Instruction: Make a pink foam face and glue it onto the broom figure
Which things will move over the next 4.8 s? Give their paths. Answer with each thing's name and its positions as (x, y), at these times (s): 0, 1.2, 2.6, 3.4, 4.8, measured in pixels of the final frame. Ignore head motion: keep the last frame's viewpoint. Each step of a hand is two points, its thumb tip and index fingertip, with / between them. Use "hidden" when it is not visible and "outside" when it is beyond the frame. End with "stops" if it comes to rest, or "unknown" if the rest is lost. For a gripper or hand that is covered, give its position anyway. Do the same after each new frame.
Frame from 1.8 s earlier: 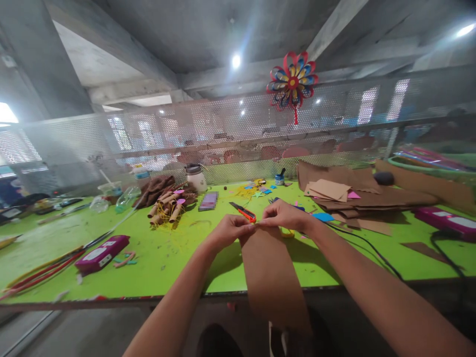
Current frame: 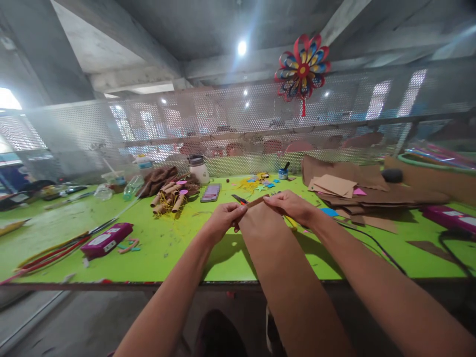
long brown foam strip: (288, 275) (280, 286) (272, 281) (272, 282) (283, 282)
left hand: (250, 208)/(241, 220) (247, 208)/(250, 213) (253, 216)/(248, 212) (253, 214)/(252, 208) (257, 218)/(256, 225)
right hand: (263, 202)/(270, 215) (259, 209)/(258, 209) (258, 216)/(259, 209) (262, 211)/(262, 205) (259, 218)/(254, 215)

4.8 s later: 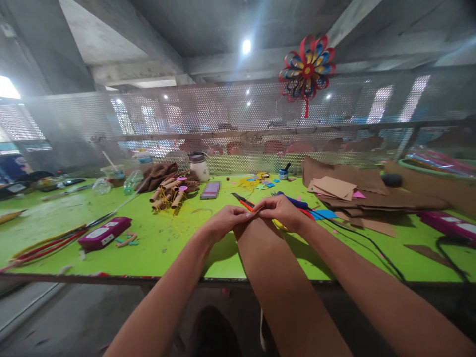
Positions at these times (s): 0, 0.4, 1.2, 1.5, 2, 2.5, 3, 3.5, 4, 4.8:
left hand: (256, 216)/(256, 223) (255, 215)/(250, 224) (255, 214)/(246, 225) (255, 214)/(244, 225) (255, 215)/(244, 226) (256, 215)/(248, 226) (255, 217)/(248, 227) (256, 218)/(245, 228) stops
right hand: (259, 216)/(254, 213) (260, 213)/(255, 211) (255, 214)/(258, 216) (255, 212)/(258, 215) (256, 210)/(262, 216) (253, 213)/(258, 218) (253, 215)/(257, 218) (255, 216)/(262, 218) (255, 214)/(263, 219) (255, 210)/(259, 215)

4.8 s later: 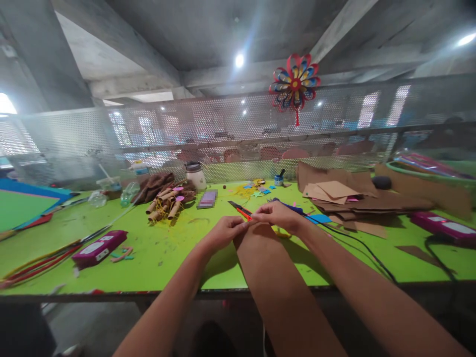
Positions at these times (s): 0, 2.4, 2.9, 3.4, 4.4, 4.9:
long brown foam strip: (279, 285) (267, 277) (272, 277) (274, 279) (265, 278) (264, 282)
left hand: (251, 224)/(239, 235) (242, 210)/(244, 221) (248, 220)/(246, 228) (252, 222)/(250, 229) (248, 218)/(245, 225) (247, 218)/(244, 224)
right hand: (251, 219)/(256, 223) (253, 215)/(259, 219) (253, 218)/(260, 221) (251, 221)/(260, 226) (256, 215)/(266, 223) (259, 215)/(270, 221)

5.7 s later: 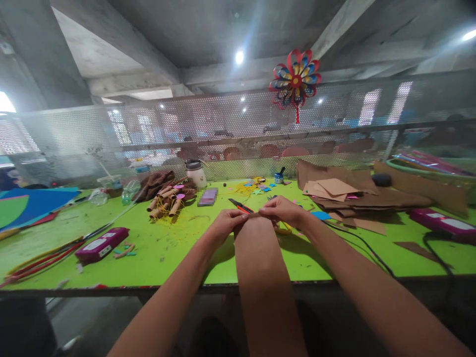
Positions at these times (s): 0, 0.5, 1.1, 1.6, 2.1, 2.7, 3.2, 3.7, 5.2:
long brown foam strip: (264, 280) (258, 281) (296, 293) (293, 286) (290, 284) (292, 288) (290, 288) (292, 288) (251, 267)
left hand: (252, 218)/(251, 223) (253, 214)/(253, 218) (251, 207)/(256, 216) (244, 211)/(241, 211) (241, 215)/(243, 210) (236, 210)/(239, 214) (244, 219)/(237, 228) (241, 215)/(232, 226) (240, 215)/(240, 221)
right hand: (257, 210)/(266, 219) (260, 216)/(253, 212) (253, 219)/(257, 223) (255, 215)/(256, 214) (254, 216)/(249, 211) (255, 218)/(248, 215) (254, 218)/(246, 219) (256, 218)/(250, 215) (238, 211)/(249, 219)

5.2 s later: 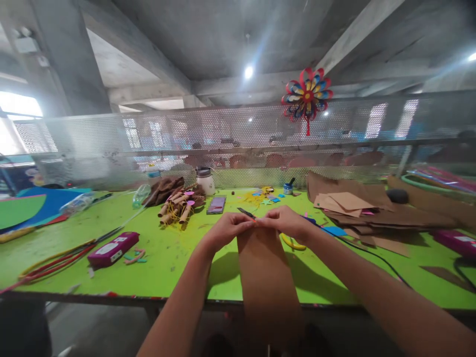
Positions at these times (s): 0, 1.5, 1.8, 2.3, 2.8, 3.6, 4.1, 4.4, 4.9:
long brown foam strip: (268, 283) (280, 287) (280, 289) (284, 291) (286, 291) (283, 288) (280, 285) (278, 281) (283, 283)
left hand: (256, 225)/(255, 231) (259, 227)/(261, 233) (260, 228)/(263, 231) (262, 228)/(266, 230) (263, 227)/(263, 234) (262, 226)/(259, 235) (263, 230)/(261, 238) (262, 229)/(252, 240) (262, 228)/(253, 238)
right hand: (255, 222)/(263, 231) (265, 226)/(264, 228) (266, 225)/(268, 232) (266, 224)/(269, 231) (265, 225)/(265, 228) (269, 218)/(268, 230) (263, 226)/(265, 232) (263, 224)/(265, 230) (267, 222)/(269, 227)

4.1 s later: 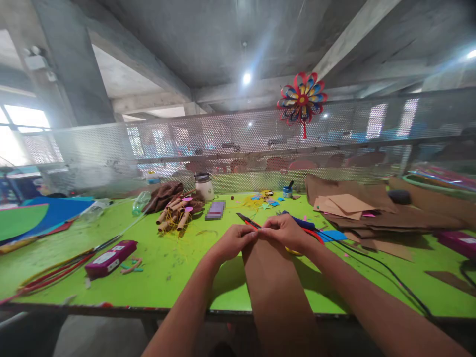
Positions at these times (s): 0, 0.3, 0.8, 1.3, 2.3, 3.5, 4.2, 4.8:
long brown foam strip: (277, 295) (276, 290) (280, 292) (282, 298) (274, 302) (265, 292) (264, 290) (256, 309)
left hand: (259, 236)/(258, 245) (259, 236)/(249, 246) (258, 234)/(250, 244) (257, 237)/(258, 238) (261, 241)/(263, 245) (254, 235)/(250, 235) (249, 232)/(245, 233) (257, 249)/(258, 247)
right hand: (259, 232)/(262, 238) (260, 231)/(263, 237) (264, 228)/(266, 233) (265, 228)/(268, 233) (261, 236)/(265, 244) (264, 232)/(269, 238) (269, 230)/(266, 235) (265, 254)/(258, 252)

